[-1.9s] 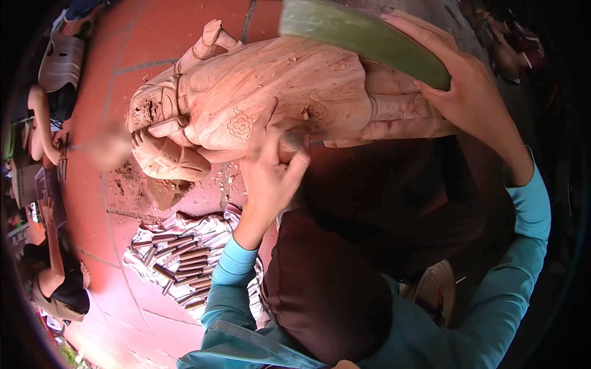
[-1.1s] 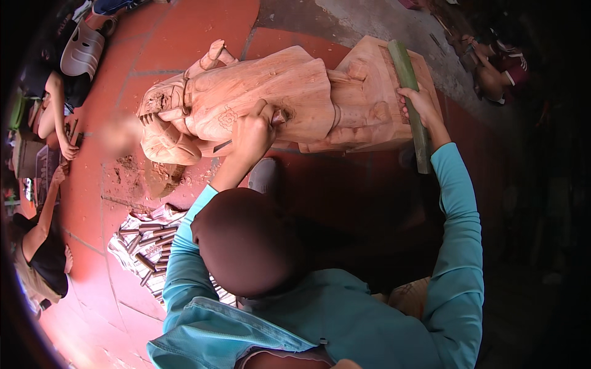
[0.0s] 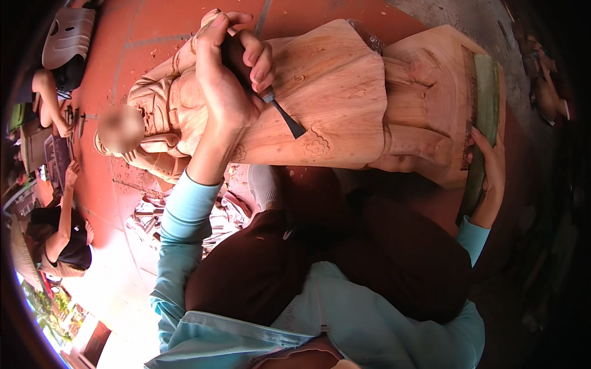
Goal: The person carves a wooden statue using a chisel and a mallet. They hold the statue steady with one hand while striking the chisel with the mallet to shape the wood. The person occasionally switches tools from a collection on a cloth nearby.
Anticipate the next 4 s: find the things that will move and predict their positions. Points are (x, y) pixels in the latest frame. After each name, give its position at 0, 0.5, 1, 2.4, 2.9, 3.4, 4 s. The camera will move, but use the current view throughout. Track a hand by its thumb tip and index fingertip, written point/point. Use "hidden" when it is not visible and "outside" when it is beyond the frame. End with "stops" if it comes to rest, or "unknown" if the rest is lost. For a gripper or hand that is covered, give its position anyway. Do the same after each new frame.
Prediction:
green mallet bar: (484, 134) (487, 129) (485, 127) (487, 129) (473, 60) hidden hidden
wide-bladed chisel with wooden handle: (259, 85) (258, 92) (267, 85) (266, 79) (304, 73) (295, 74) (283, 76)
left hand: (213, 20)/(254, 15) (193, 40)/(243, 10) (228, 26)/(270, 11) (229, 9)/(267, 6) outside/(329, 1) outside/(301, 19) (272, 1)/(289, 13)
right hand: (475, 127)/(475, 127) (476, 128)/(476, 125) (475, 127)/(474, 127) (476, 129)/(477, 127) (456, 70)/(462, 32) unknown

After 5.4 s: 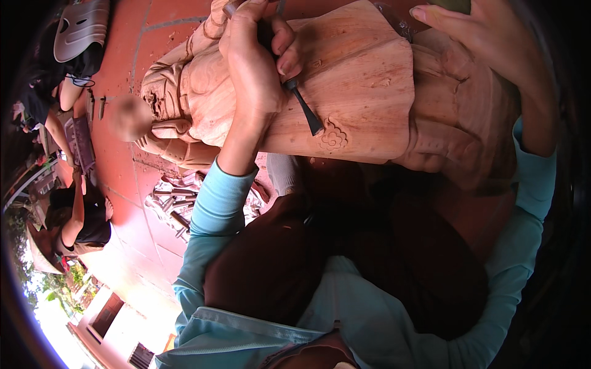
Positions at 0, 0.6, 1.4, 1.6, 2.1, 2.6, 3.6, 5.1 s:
green mallet bar: (454, 6) (434, 58) (434, 54) (428, 48) (429, 50) (425, 50) (421, 46) (451, 76)
wide-bladed chisel with wooden handle: (282, 72) (268, 69) (256, 81) (245, 82) (258, 82) (262, 93) hidden (280, 200)
left hand: outside/(284, 1) (220, 4)/outside (188, 29)/(237, 8) (193, 31)/(239, 15) (236, 27)/(255, 19) (229, 44)/(246, 36) (310, 138)/(318, 98) (229, 163)/(252, 147)
right hand: (421, 13)/outside (420, 75)/(411, 31) (418, 70)/(407, 32) (418, 70)/(408, 29) (426, 71)/(414, 32) (422, 74)/(411, 29) (412, 63)/(401, 34) (414, 64)/(419, 52)

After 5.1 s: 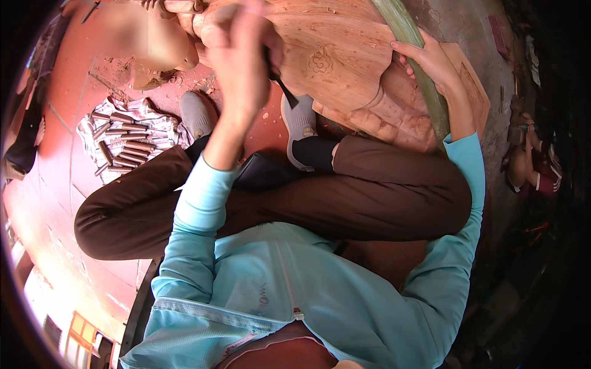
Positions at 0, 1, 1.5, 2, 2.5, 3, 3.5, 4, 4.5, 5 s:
green mallet bar: (417, 60) (414, 50) (412, 48) (413, 42) outside outside outside (306, 1) outside (348, 4)
wide-bladed chisel with wooden handle: (272, 69) (259, 20) (241, 31) (231, 39) (238, 42) (231, 44) (237, 47) (271, 52) (239, 47) (251, 51)
left hand: (263, 6)/(276, 14) outside (176, 20)/outside (184, 28)/(208, 3) (189, 25)/(231, 29) (182, 30)/(228, 33) (190, 36)/(216, 26) (173, 30)/(213, 21) (182, 31)/(220, 17) (181, 31)/(220, 32)
right hand: (393, 43)/(397, 40) (394, 45)/(396, 42) (392, 45)/(396, 40) (389, 36)/(394, 28) outside (293, 11)/outside (276, 25)/outside (288, 35)/outside (351, 38)/outside (359, 43)/outside

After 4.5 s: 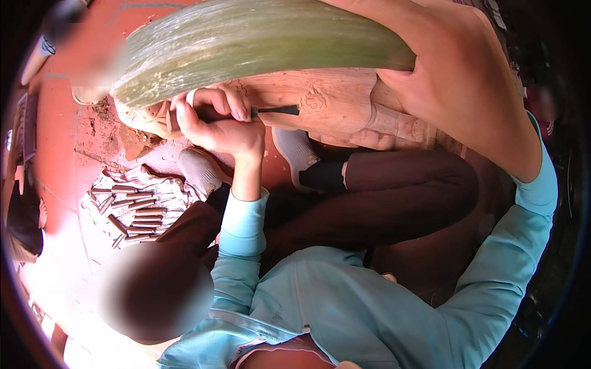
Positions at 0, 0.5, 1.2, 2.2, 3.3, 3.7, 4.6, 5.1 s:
green mallet bar: (342, 39) (350, 64) (440, 45) (449, 79) stops
wide-bladed chisel with wooden handle: (235, 113) (248, 115) (218, 118) (234, 137) (221, 106) (223, 83) (254, 60) (275, 55)
left hand: (170, 110)/(205, 85) (170, 111)/(210, 100) (145, 114)/(168, 83) (164, 147)/(177, 119) (167, 63)/(207, 32) (180, 12)/outside outside outside
right hand: (359, 103)/(279, 31) (365, 103)/(287, 34) (429, 54)/(432, 13) (436, 74)/(436, 70) (436, 75)/(436, 66) (438, 76)/(435, 72) (440, 67)/(440, 69) (438, 70)/(437, 56)

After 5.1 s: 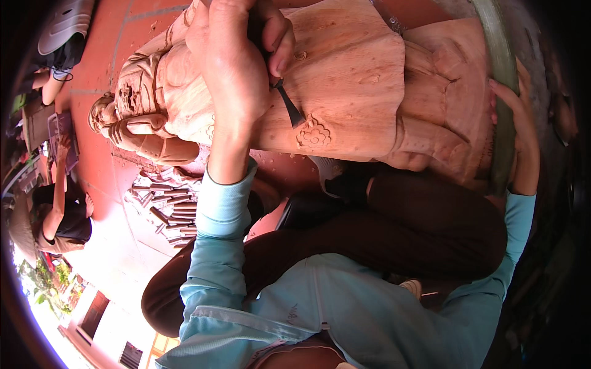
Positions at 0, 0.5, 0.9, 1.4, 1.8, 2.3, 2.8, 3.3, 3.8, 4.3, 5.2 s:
green mallet bar: (505, 88) (503, 84) (504, 86) (501, 76) (516, 63) (503, 88) (505, 90) (505, 91) (508, 99) (511, 101) (494, 133)
wide-bladed chisel with wooden handle: (270, 69) (228, 84) (240, 202) (169, 153) (161, 227) (161, 218) stops
narrow chisel with dark handle: hidden hidden hidden hidden hidden hidden hidden hidden hidden (211, 229) (175, 199)
left hand: outside outside (326, 200)/(339, 175) (154, 179)/(150, 173) (158, 240)/(157, 243) (203, 216)/(194, 222) (227, 236)/(227, 238) (229, 231)/(226, 230) (228, 228)/(227, 230) (215, 225)/(219, 230) (220, 188)/(193, 177)
right hand: (493, 77)/(492, 51) (490, 77)/(487, 68) (490, 75)/(490, 73) (488, 68)/(487, 56) (503, 85)/(508, 62) (504, 117)/(512, 86) (503, 118)/(507, 85) (505, 122)/(509, 90) (502, 128)/(511, 96) (510, 132)/(513, 98) (485, 164)/(503, 126)

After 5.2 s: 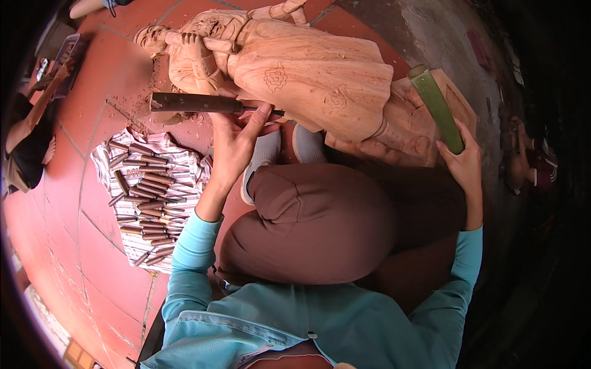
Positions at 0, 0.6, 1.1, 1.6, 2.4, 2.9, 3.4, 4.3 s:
green mallet bar: (445, 122) (446, 127) (421, 134) (425, 117) (430, 130) (418, 111) (420, 97) (417, 129)
narrow chisel with dark handle: (214, 104) (271, 116) (266, 136) hidden hidden (274, 140) (272, 111) hidden
left hand: (265, 107)/(242, 94) (311, 107)/(290, 101) (316, 111)/(307, 101) (294, 131)/(297, 119) (308, 128)/(313, 122) (295, 120)/(292, 97) (303, 109)/(292, 90) (287, 125)/(286, 115)
right hand: (442, 142)/(450, 117) (440, 147)/(449, 121) (432, 142)/(452, 101) (431, 114)/(417, 80) (417, 124)/(402, 100) (427, 118)/(443, 79) (433, 115)/(449, 79) (413, 117)/(403, 90)

